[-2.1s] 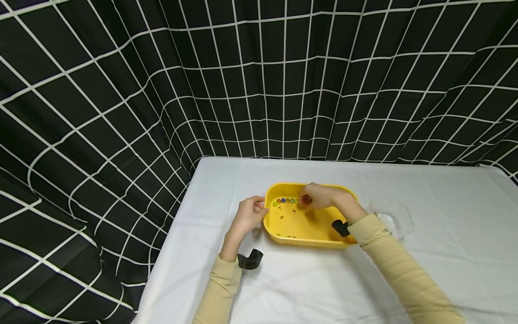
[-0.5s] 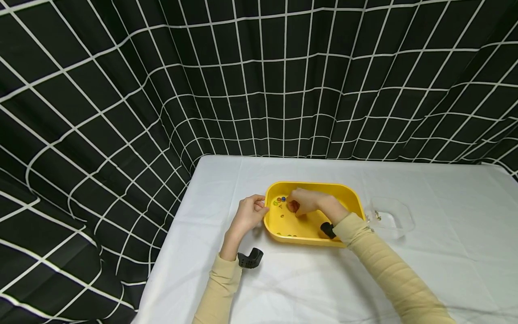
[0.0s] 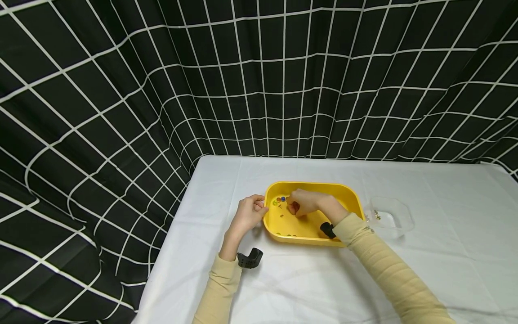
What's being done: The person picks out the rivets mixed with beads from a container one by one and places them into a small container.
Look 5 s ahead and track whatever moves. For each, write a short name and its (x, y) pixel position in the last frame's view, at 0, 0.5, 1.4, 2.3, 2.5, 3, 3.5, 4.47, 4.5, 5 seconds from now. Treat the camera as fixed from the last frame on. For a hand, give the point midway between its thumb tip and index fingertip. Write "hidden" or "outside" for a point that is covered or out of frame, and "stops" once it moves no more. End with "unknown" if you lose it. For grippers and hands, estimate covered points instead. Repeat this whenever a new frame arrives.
small metal rivet: hidden hidden (307, 214) (319, 212) (322, 211) (330, 207) (339, 205) (353, 206) (353, 206) (361, 206)
right hand: (301, 214) (304, 214) (315, 213) (327, 209) (330, 207) (336, 206) (343, 203) (357, 202) (357, 203) (367, 203)

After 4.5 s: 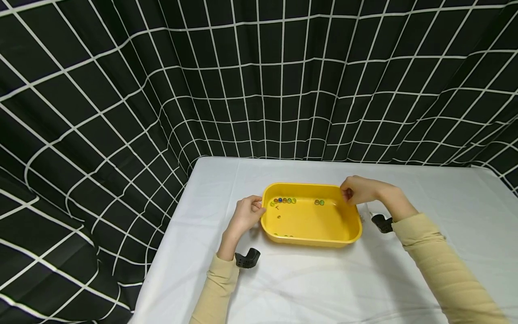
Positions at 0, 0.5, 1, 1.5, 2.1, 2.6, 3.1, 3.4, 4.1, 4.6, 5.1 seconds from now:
small metal rivet: (349, 207) (356, 207) (363, 207) (370, 208) (376, 210) (379, 212) (379, 212) hidden hidden hidden hidden
right hand: (353, 204) (362, 204) (370, 206) (377, 207) (383, 209) (386, 211) (385, 211) (385, 210) (375, 204) (358, 201) (339, 203)

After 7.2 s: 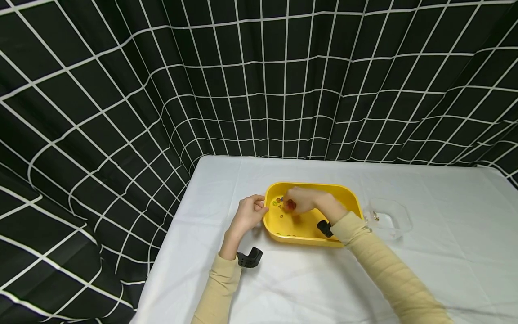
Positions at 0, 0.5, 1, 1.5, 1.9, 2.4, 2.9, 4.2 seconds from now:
small metal rivet: (282, 216) hidden hidden hidden hidden hidden hidden (297, 217)
right hand: (297, 211) (290, 214) (287, 217) (287, 219) (287, 220) (289, 220) (291, 219) (304, 216)

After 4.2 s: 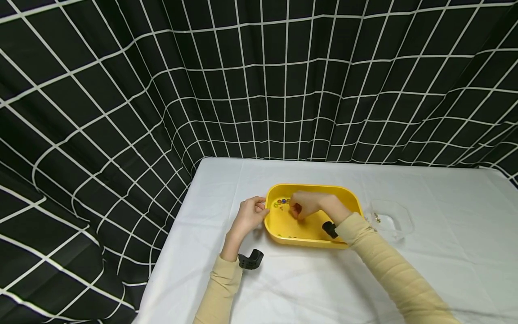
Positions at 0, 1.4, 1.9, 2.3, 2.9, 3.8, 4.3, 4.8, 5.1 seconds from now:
small metal rivet: (298, 219) (318, 216) (324, 214) (330, 213) (338, 212) (346, 210) (354, 210) (363, 210) (369, 210)
right hand: (305, 217) (325, 213) (331, 212) (337, 211) (345, 210) (352, 209) (359, 208) (369, 209) (374, 209)

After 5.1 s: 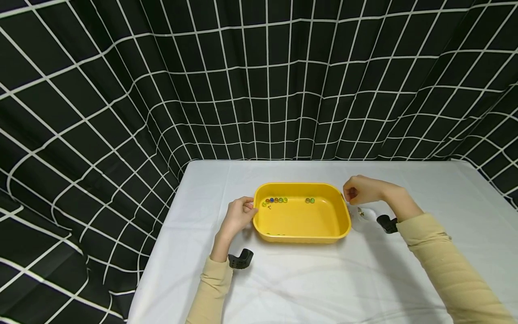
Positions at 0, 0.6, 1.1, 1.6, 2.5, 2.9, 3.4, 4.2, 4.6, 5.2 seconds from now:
small metal rivet: (351, 204) (358, 206) (363, 206) (367, 207) (369, 208) hidden hidden hidden hidden hidden
right hand: (356, 203) (365, 204) (369, 205) (374, 207) (375, 208) (374, 205) (367, 201) (345, 195) (330, 194) (313, 198)

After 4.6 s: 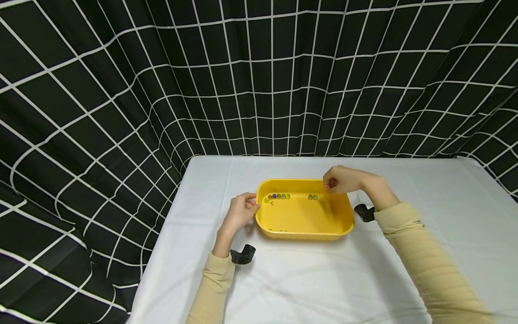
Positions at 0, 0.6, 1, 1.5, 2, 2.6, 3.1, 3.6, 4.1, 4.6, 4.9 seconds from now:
right hand: (334, 191) (317, 195) (306, 197) (294, 199) (285, 201) (280, 204) (278, 204) (276, 204) (277, 206) stops

